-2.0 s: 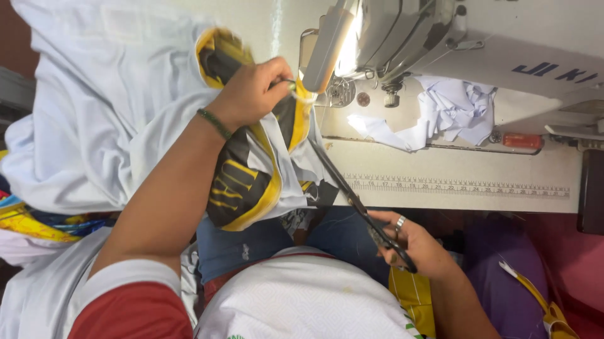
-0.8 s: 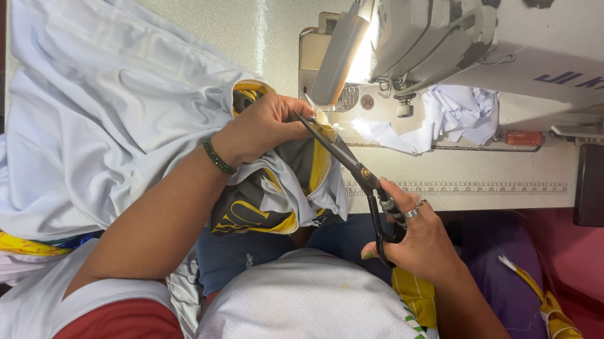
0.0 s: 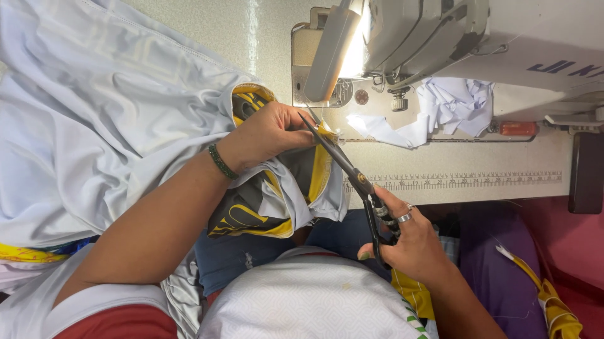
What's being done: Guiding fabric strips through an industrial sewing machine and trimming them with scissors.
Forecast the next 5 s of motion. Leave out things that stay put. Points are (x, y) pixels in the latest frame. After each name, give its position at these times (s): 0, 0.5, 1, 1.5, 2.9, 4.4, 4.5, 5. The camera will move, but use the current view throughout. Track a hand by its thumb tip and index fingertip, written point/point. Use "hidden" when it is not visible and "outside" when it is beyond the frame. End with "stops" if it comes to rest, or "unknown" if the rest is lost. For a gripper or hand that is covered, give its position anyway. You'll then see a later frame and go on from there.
large black tailor's scissors: (361, 181) (446, 219) (486, 195) (459, 206) (429, 110) (448, 127) (456, 152) (317, 218)
white jersey with black and yellow panels lettered UAL: (156, 132) (139, 112) (152, 141) (152, 141) (131, 155) (115, 179) (114, 183) (113, 186)
bunch of white fabric strips: (448, 109) (448, 109) (448, 109) (453, 108) (455, 97) stops
left hand: (322, 137)/(327, 142) (274, 109)/(271, 62) (390, 291)/(398, 257) (341, 156)/(336, 138) (244, 163)/(242, 153) (208, 204)/(210, 203) (202, 205)/(206, 200) (198, 212)/(201, 206)
right hand: (359, 255)/(378, 190) (450, 277)/(449, 221) (492, 252)/(497, 195) (476, 254)/(461, 202) (437, 156)/(448, 133) (458, 180)/(477, 142) (475, 206)/(492, 164) (368, 249)/(357, 226)

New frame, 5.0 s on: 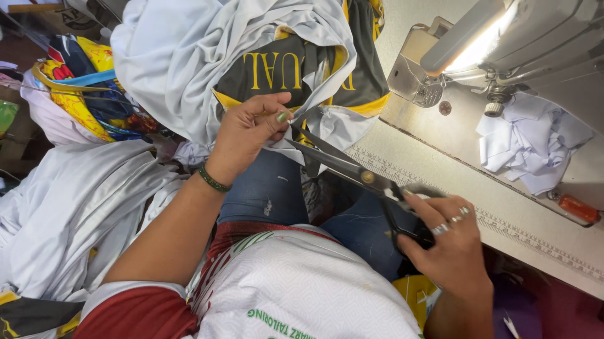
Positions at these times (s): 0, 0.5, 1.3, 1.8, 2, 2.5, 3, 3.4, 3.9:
large black tailor's scissors: (370, 180) (364, 169) (506, 144) stops
white jersey with black and yellow panels lettered UAL: (241, 61) (243, 58) (262, 50) (249, 37) (245, 42) (248, 69) (256, 64) (256, 63) (252, 56)
left hand: (286, 118)/(289, 116) (297, 123)/(299, 124) (351, 166)/(352, 138) (390, 44)/(406, 24) (390, 53)/(412, 20) (367, 176)/(375, 179) (197, 86)/(184, 51) (190, 101)/(180, 78) (337, 147)/(326, 106)
right hand: (402, 230)/(408, 197) (394, 216)/(395, 192) (500, 194)/(519, 171) (501, 188)/(521, 166) (501, 190)/(519, 168) stops

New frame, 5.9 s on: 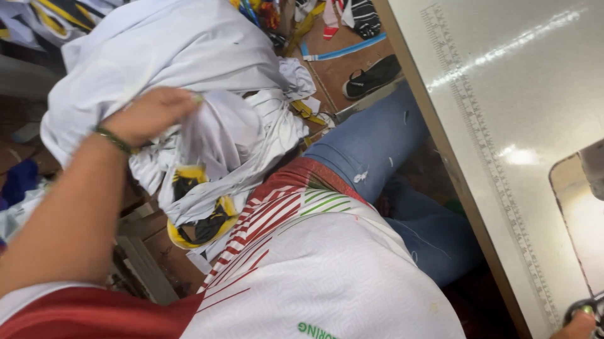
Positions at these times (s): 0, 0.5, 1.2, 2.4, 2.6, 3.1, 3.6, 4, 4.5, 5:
large black tailor's scissors: hidden hidden outside (531, 279) (507, 223) (499, 189) (524, 215) (508, 180) outside outside
white jersey with black and yellow panels lettered ALEMANZA: (193, 99) (311, 90) (559, 71) outside outside (603, 105) outside outside (546, 38) (562, 46)

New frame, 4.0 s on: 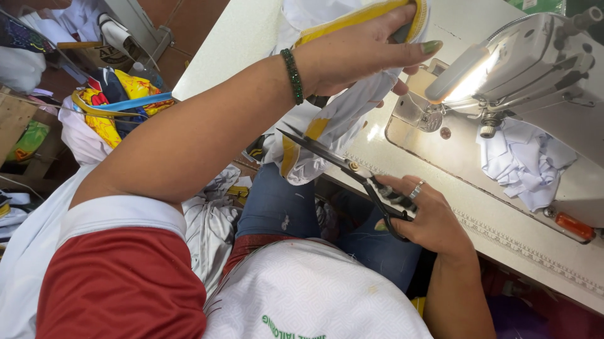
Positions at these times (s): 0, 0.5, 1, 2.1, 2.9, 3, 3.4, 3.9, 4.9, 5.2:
large black tailor's scissors: (356, 169) (537, 233) (525, 194) stops
white jersey with black and yellow panels lettered ALEMANZA: (330, 108) (301, 85) (314, 82) (317, 85) (304, 94) (311, 93) (308, 87) (265, 65) (343, 65) (346, 71)
left hand: (431, 50)/(431, 19) (257, 62)/(240, 44) (392, 72)/(379, 80) (298, 44)/(328, 7) (273, 128)/(313, 139) (274, 124)/(317, 132) (248, 91)/(309, 85) (348, 61)/(349, 48) (421, 114)/(433, 83) (429, 112)/(438, 89)
right hand: (383, 227)/(381, 182) (531, 280)/(548, 256) (517, 238)/(533, 216) (346, 188)/(358, 160) (369, 162)/(376, 143) (358, 166)/(372, 138) (363, 156)/(359, 147) (330, 178)/(313, 170) (429, 141)/(432, 135) (448, 145)/(448, 137)

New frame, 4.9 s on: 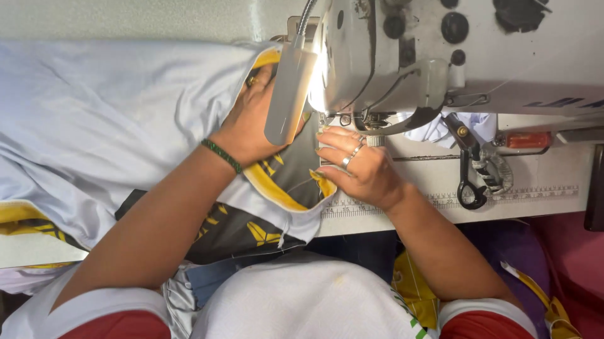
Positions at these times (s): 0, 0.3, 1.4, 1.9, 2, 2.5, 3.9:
white jersey with black and yellow panels lettered ALEMANZA: (151, 132) (157, 143) (160, 164) (166, 160) (167, 156) (164, 161) (157, 151)
left hand: (300, 118)/(295, 71) (301, 126)/(299, 86) (310, 194)/(308, 182) (311, 171)/(311, 171) (312, 169)/(313, 170) (321, 172)/(318, 176) (307, 187)/(314, 145)
right hand: (316, 169)/(317, 157) (341, 161)/(339, 147) (308, 222)/(330, 192) (310, 228)/(320, 205) (310, 230)/(321, 204) (312, 230)/(328, 194) (317, 181)/(323, 135)

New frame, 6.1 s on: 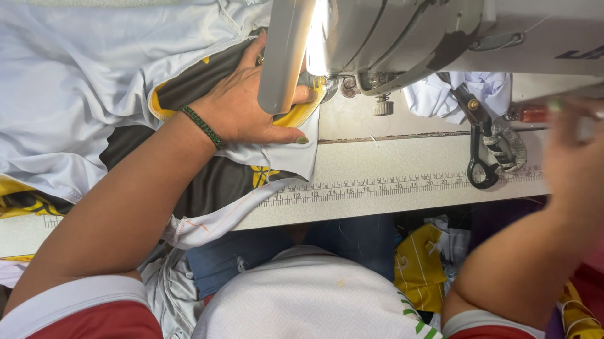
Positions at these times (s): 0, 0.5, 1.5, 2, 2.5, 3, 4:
white jersey with black and yellow panels lettered ALEMANZA: (132, 104) (138, 100) (131, 112) (136, 101) (124, 98) (121, 100) (123, 95)
left hand: (305, 139)/(310, 103) (302, 141)/(303, 106) (308, 158)/(299, 158) (305, 156)/(307, 107) (301, 134)/(309, 121) (304, 101)/(305, 84) (314, 109)/(306, 74)
right hand: (533, 103)/(546, 101) (306, 146)/(318, 130) (320, 154)/(318, 152) (333, 150)/(319, 148) (335, 131)/(317, 125) (340, 129)/(316, 127) (341, 125)/(317, 123)

